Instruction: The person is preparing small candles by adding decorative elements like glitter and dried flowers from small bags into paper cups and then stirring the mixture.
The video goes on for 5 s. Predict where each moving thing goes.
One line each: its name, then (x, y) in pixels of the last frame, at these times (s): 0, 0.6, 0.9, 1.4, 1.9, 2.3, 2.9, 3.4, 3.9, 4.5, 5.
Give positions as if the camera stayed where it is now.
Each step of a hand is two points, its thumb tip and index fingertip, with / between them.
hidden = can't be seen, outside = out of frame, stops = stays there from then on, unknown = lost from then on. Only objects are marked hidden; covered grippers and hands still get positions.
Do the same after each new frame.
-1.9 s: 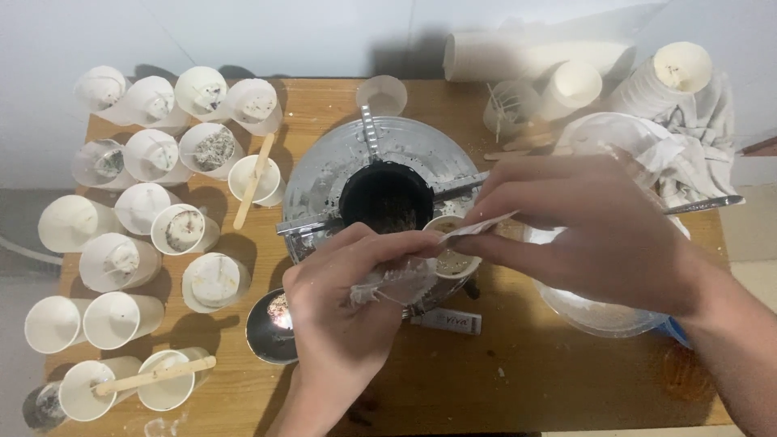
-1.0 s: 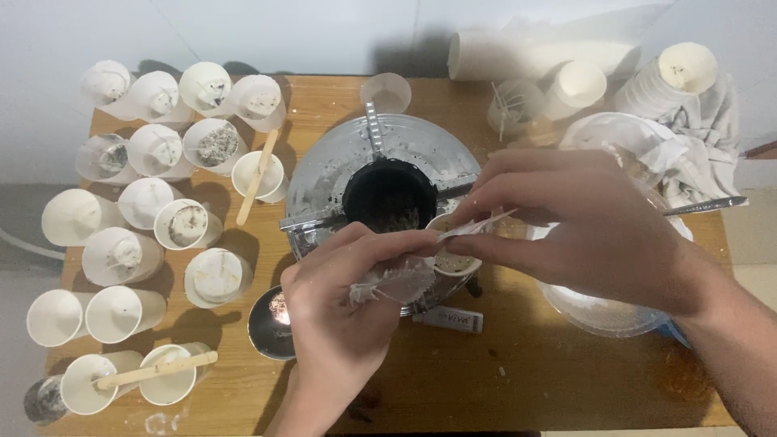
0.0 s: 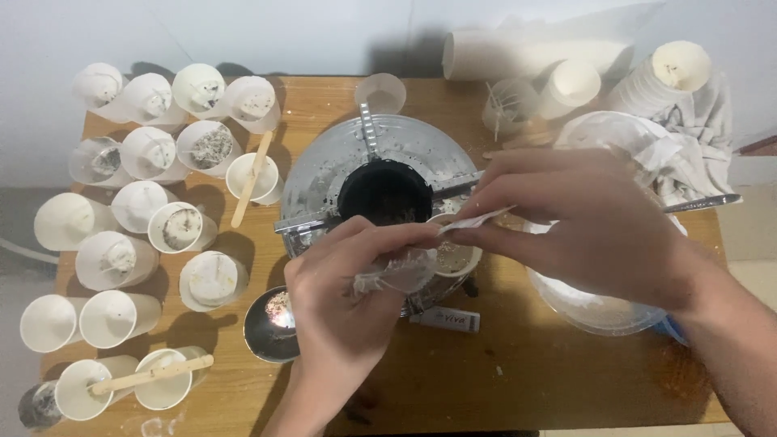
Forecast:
small zip bag of silver glitter: (469, 222) (472, 214) (473, 213) (469, 213) (467, 221) (477, 231) (463, 236) (461, 236) (459, 233) (452, 206) (438, 186)
clear plastic bag of yellow dried flowers: (397, 273) (406, 256) (408, 255) (406, 257) (408, 265) (414, 274) (395, 284) (391, 284) (390, 282) (378, 235) (346, 212)
left hand: (427, 248)/(433, 233) (433, 235)/(442, 221) (425, 235)/(441, 219) (426, 234)/(439, 218) (426, 242)/(437, 223) (418, 262)/(446, 232) (424, 257)/(427, 239) (422, 259)/(425, 241) (422, 255)/(423, 239) (418, 226)/(425, 212) (411, 195)/(410, 198)
right hand: (455, 235)/(461, 223) (464, 222)/(475, 210) (462, 225)/(466, 209) (457, 224)/(462, 207) (458, 230)/(462, 210) (471, 247)/(479, 226) (455, 251)/(458, 230) (453, 250)/(452, 226) (456, 244)/(450, 227) (482, 197)/(479, 189) (477, 222)/(480, 209)

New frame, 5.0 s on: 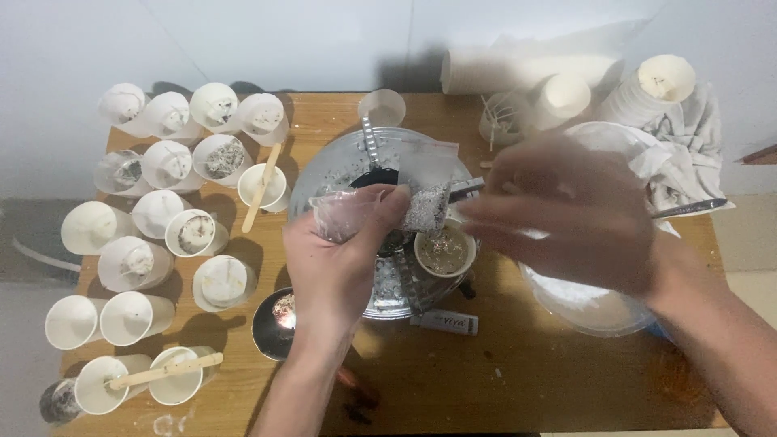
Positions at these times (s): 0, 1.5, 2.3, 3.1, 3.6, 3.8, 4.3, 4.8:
small zip bag of silver glitter: (427, 188) (430, 198) (490, 129) (451, 88) (452, 100) (453, 103) (436, 105) (436, 105)
clear plastic bag of yellow dried flowers: (344, 212) (342, 233) (386, 183) (346, 250) (346, 248) (345, 247) (357, 257) (413, 279)
left hand: (403, 197)/(403, 200) (405, 213)/(403, 207) (452, 163)/(444, 150) (412, 230)/(411, 226) (410, 231)/(409, 227) (412, 230)/(408, 226) (427, 254)/(430, 244) (474, 285)/(471, 244)
right hand: (463, 221)/(463, 208) (477, 217)/(467, 215) (528, 107)/(534, 105) (456, 81)/(471, 80) (450, 95)/(483, 72) (459, 83)/(487, 74) (511, 92)/(512, 93) (438, 263)/(447, 262)

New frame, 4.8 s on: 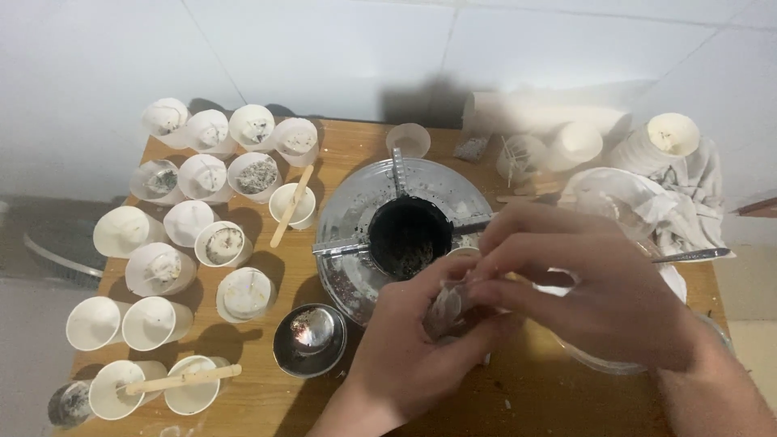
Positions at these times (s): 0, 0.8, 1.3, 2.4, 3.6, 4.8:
clear plastic bag of yellow dried flowers: (448, 307) (462, 289) (490, 291) (479, 285) (473, 281) (317, 303)
left hand: (506, 317)/(503, 277) (465, 310)/(461, 323) (477, 312)/(490, 304) (500, 313)/(498, 314) (465, 288)/(441, 321) (312, 318)/(304, 304)
right hand: (474, 293)/(482, 293) (564, 292)/(518, 319) (606, 260)/(542, 307) (501, 290)/(512, 291) (526, 262)/(536, 254) (494, 259)/(470, 246)

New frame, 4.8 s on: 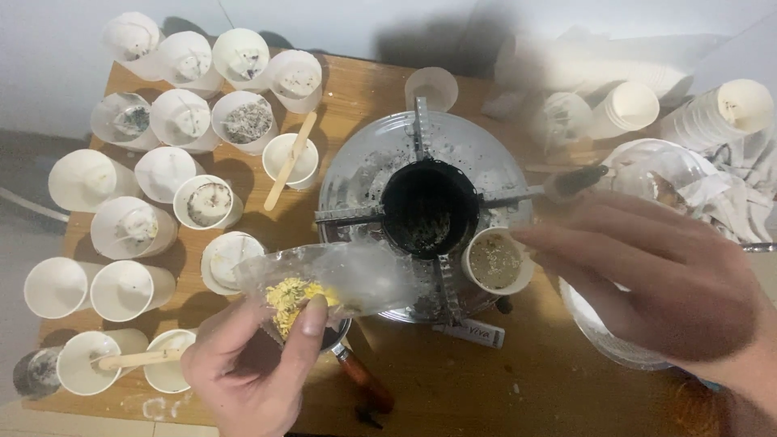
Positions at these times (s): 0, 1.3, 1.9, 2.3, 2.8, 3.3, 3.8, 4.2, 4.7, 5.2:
left hand: (317, 304)/(306, 287) (311, 309)/(301, 298) (318, 307)/(307, 293) (316, 304)/(308, 292) (317, 305)/(306, 295) (316, 307)/(304, 292) (312, 307)/(303, 294) (314, 304)/(318, 310) (314, 307)/(305, 289) (319, 308)/(310, 295)
right hand: (550, 251)/(522, 233) (548, 255)/(535, 255) (535, 253)/(533, 250) (558, 243)/(525, 247) (560, 265)/(523, 248) (542, 242)/(517, 245) (532, 265)/(532, 252) (562, 248)/(545, 254) (560, 256)/(544, 260) (559, 244)/(533, 245)

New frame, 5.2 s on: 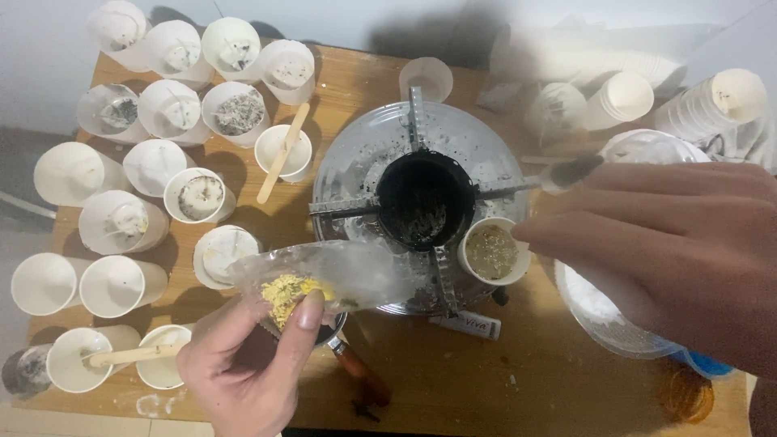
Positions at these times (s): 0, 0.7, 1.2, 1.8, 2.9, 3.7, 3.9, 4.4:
clear plastic bag of yellow dried flowers: (318, 280) (317, 280) (316, 281) (365, 287) (510, 335) (504, 329) (500, 332) (390, 270)
left hand: (315, 300)/(305, 287) (314, 301)/(299, 286) (312, 301)/(301, 285) (361, 307)/(369, 303) (482, 336)/(447, 392) (486, 331)/(462, 389) (480, 313)/(473, 361) (377, 294)/(390, 282)
right hand: (556, 232)/(530, 233) (532, 240)/(517, 241) (511, 239)/(552, 254) (545, 249)/(545, 230) (518, 320)/(508, 312) (521, 307)/(535, 318) (507, 302)/(539, 308) (590, 252)/(597, 239)

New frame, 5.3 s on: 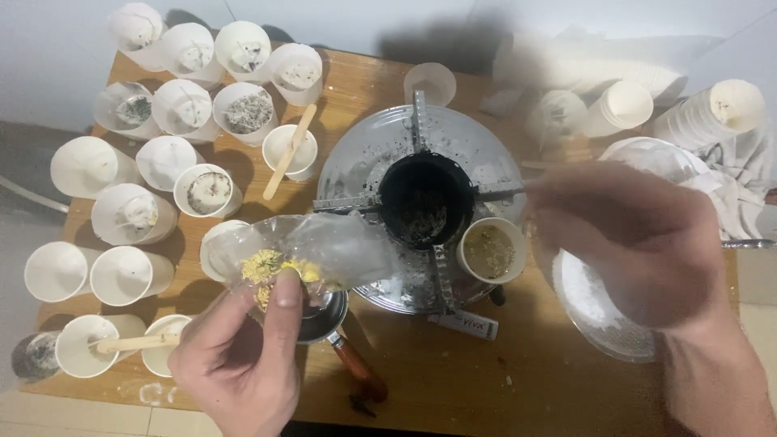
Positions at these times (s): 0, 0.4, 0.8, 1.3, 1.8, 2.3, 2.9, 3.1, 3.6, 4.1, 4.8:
clear plastic bag of yellow dried flowers: (310, 257) (313, 257) (316, 256) (317, 255) (316, 252) (314, 252) (311, 251) (312, 251) (317, 250) (319, 249) (394, 241)
left hand: (289, 277)/(296, 295) (295, 279)/(299, 302) (299, 279)/(297, 317) (302, 277)/(291, 325) (301, 274)/(308, 286) (298, 270)/(306, 295) (295, 270)/(308, 292) (295, 271)/(309, 287) (303, 269)/(304, 302) (304, 269)/(302, 267) (383, 270)/(399, 281)
right hand: (543, 224)/(541, 190) (549, 210)/(529, 203) (529, 236)/(530, 214) (544, 222)/(537, 211) (541, 231)/(527, 228) (531, 243)/(547, 249) (544, 259)/(535, 249) (527, 271)/(542, 248) (526, 256)/(546, 246) (536, 234)/(531, 227) (529, 273)/(525, 218)

